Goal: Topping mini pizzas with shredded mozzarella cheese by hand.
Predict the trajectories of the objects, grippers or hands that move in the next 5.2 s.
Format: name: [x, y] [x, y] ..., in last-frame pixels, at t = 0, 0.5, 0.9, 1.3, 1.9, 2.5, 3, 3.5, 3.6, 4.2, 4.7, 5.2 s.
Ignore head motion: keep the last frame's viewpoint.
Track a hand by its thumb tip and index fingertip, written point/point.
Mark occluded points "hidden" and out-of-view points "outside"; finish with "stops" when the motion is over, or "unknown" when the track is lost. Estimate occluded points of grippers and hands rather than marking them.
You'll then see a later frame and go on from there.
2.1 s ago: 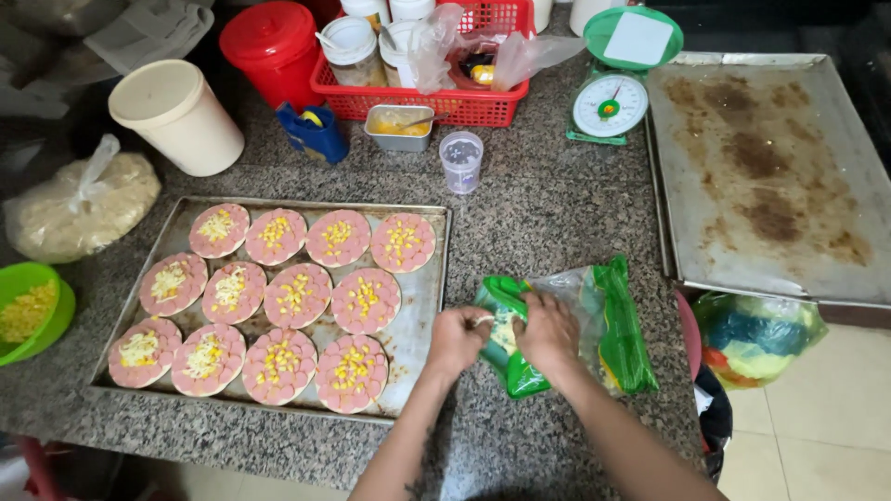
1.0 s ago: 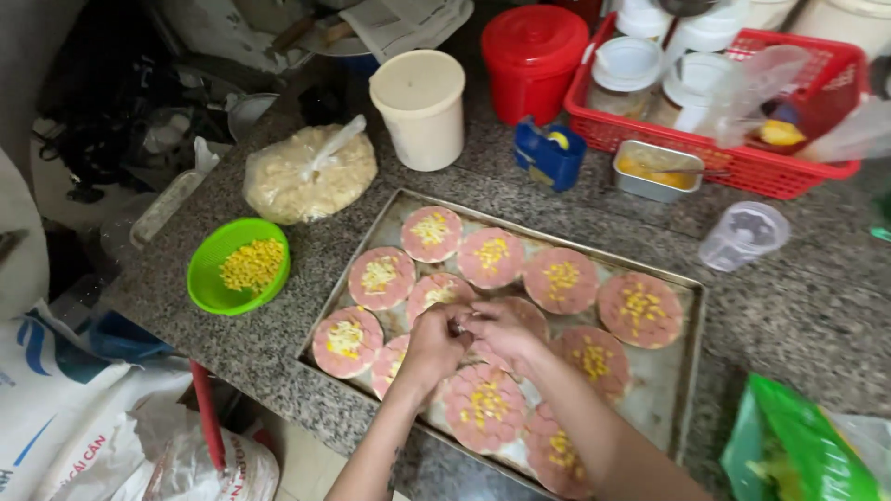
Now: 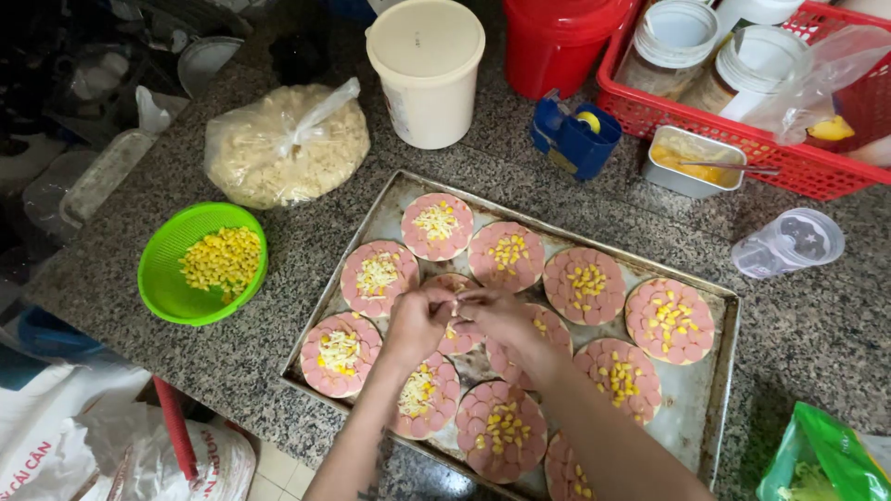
handful of shredded mozzarella: [455, 306] [457, 309] [491, 308] [500, 309] [495, 310] hidden hidden [509, 290] [510, 278] [517, 259] [520, 251] [516, 250]
left hand: [451, 307]/[460, 302] [441, 302]/[452, 298] [436, 313]/[456, 302] [433, 314]/[449, 302] [434, 327]/[443, 316] [461, 316]/[464, 313] [437, 305]/[442, 307] [470, 290]/[478, 289] [505, 295]/[511, 274] [515, 248]/[526, 247] [512, 243]/[519, 243] [508, 235]/[517, 232]
right hand: [459, 306]/[461, 297] [465, 321]/[464, 305] [488, 289]/[484, 296] [497, 286]/[489, 295] [491, 286]/[486, 295] [463, 304]/[469, 295] [474, 299]/[473, 292] [504, 268]/[495, 273] [504, 259]/[496, 264] [526, 254]/[523, 244] [539, 249]/[529, 237] [529, 246]/[524, 233]

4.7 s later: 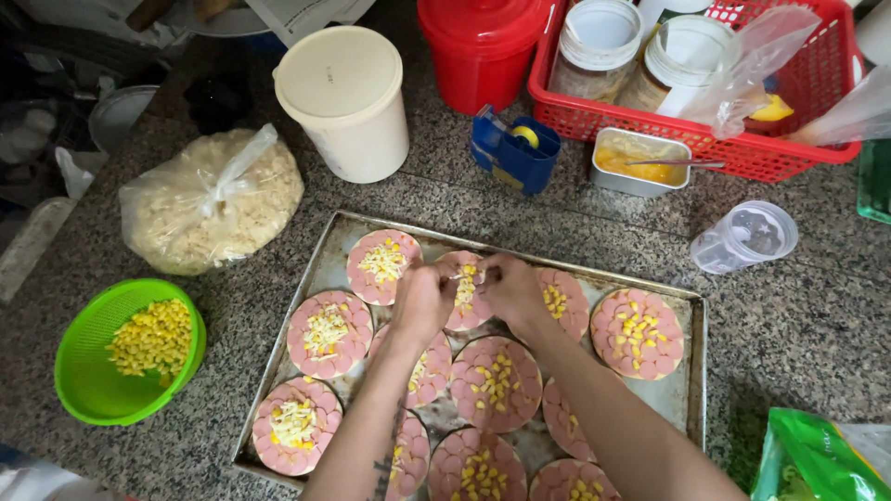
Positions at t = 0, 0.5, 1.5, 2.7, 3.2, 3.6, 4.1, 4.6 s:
green mozzarella bag: [828, 461] [828, 461] [828, 461] [828, 461] [828, 461] [822, 457] [784, 444] [809, 457]
left hand: [456, 281]/[463, 279] [451, 271]/[461, 265] [455, 307]/[476, 268] [457, 319]/[478, 269] [588, 398]/[603, 362] outside outside/[797, 495] outside/[838, 484]
right hand: [487, 280]/[475, 268] [476, 278]/[469, 265] [504, 250]/[481, 255] [499, 251]/[503, 258] [761, 400]/[771, 382] outside outside/[863, 460] outside

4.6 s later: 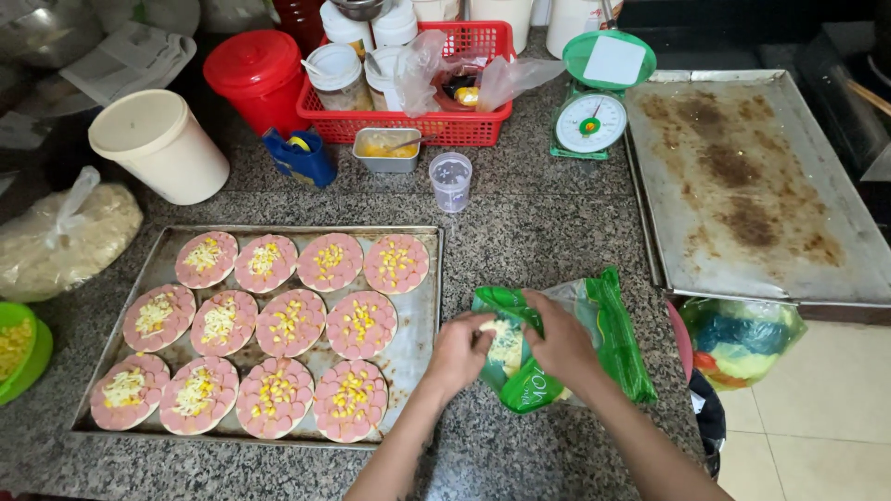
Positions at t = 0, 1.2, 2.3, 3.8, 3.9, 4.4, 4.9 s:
green mozzarella bag: [567, 344] [584, 352] [590, 331] stops
handful of shredded mozzarella: [493, 330] [486, 336] [305, 296] [256, 239] [257, 239] [238, 243] [234, 247]
left hand: [494, 339]/[500, 325] [484, 348]/[492, 340] [316, 301]/[324, 286] [252, 251]/[259, 248] [254, 254]/[259, 253] [239, 245]/[246, 236] [233, 257]/[246, 253]
right hand: [523, 329]/[522, 291] [504, 350]/[511, 341] [296, 282]/[322, 276] [283, 237]/[287, 239] [280, 243]/[281, 241] [265, 249]/[270, 242] [260, 247]/[258, 242]

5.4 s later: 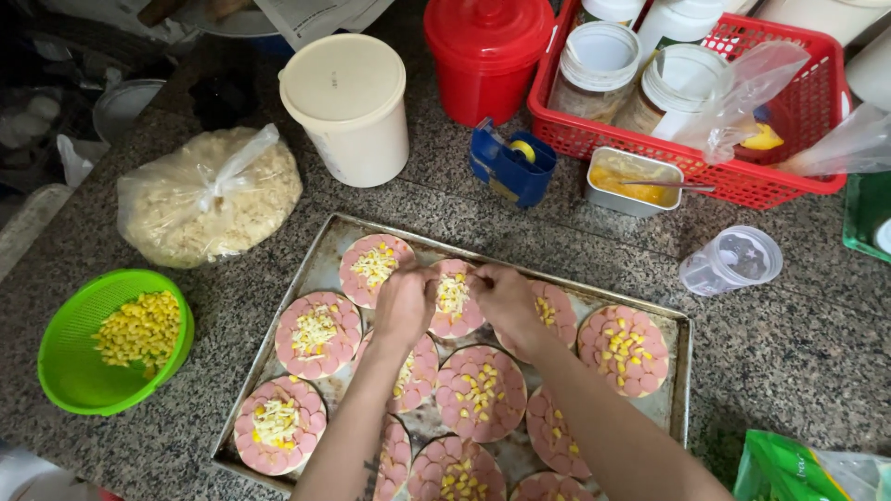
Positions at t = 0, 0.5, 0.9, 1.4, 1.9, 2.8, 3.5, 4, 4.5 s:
left hand: [431, 285]/[441, 283] [457, 290]/[473, 279] [453, 284]/[456, 286] [437, 291]/[450, 279] [446, 309]/[457, 293] [491, 319]/[501, 307] [555, 339]/[562, 295] [527, 337]/[541, 297] [581, 386]/[591, 370]
right hand: [470, 283]/[466, 280] [506, 333]/[469, 265] [463, 284]/[463, 285] [477, 286]/[473, 275] [541, 285]/[536, 282] [558, 311]/[554, 302] [577, 284]/[559, 295] [598, 289]/[588, 294] [763, 416]/[744, 400]

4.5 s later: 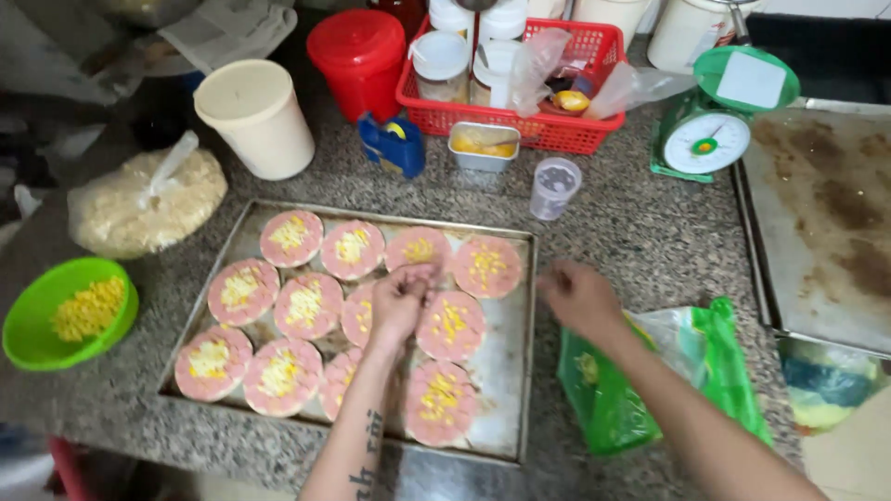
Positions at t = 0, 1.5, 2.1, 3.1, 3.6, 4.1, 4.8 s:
green mozzarella bag: [665, 380] [665, 388] [644, 380] [628, 310] stops
handful of shredded mozzarella: hidden [602, 371] [543, 351] [404, 250] [409, 256] stops
left hand: [424, 285]/[430, 271] [596, 378]/[590, 388] [541, 361]/[545, 360] [403, 259]/[403, 245] [399, 257]/[407, 248] stops
right hand: [552, 282]/[546, 278] [624, 372]/[616, 327] [576, 329]/[567, 303] [416, 249]/[416, 247] [418, 255]/[416, 249] stops

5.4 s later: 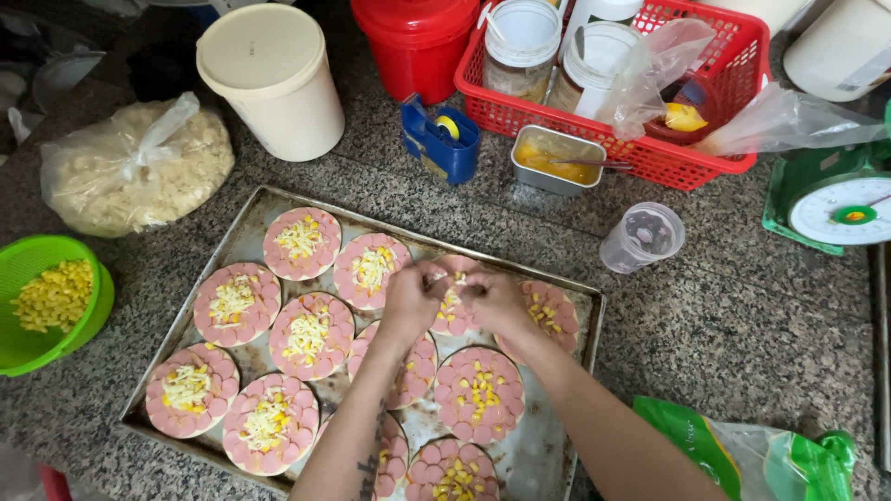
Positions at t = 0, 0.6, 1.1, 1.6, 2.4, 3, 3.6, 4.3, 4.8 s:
handful of shredded mozzarella: [451, 289] [456, 292] [462, 291] [471, 285] [453, 291] [450, 294] [483, 282] [533, 297] [560, 315]
left hand: [447, 286]/[448, 280] [448, 282]/[452, 275] [436, 288]/[452, 281] [441, 301]/[456, 288] [437, 288]/[443, 289] [433, 290]/[449, 281] [440, 305]/[449, 302] [438, 314]/[441, 304] [433, 289]/[452, 275]
right hand: [463, 310]/[458, 291] [471, 298]/[461, 284] [481, 278]/[472, 274] [483, 276]/[474, 269] [468, 278]/[466, 272] [460, 280]/[462, 276] [485, 265]/[480, 266] [537, 279]/[529, 280] [560, 294]/[550, 293]

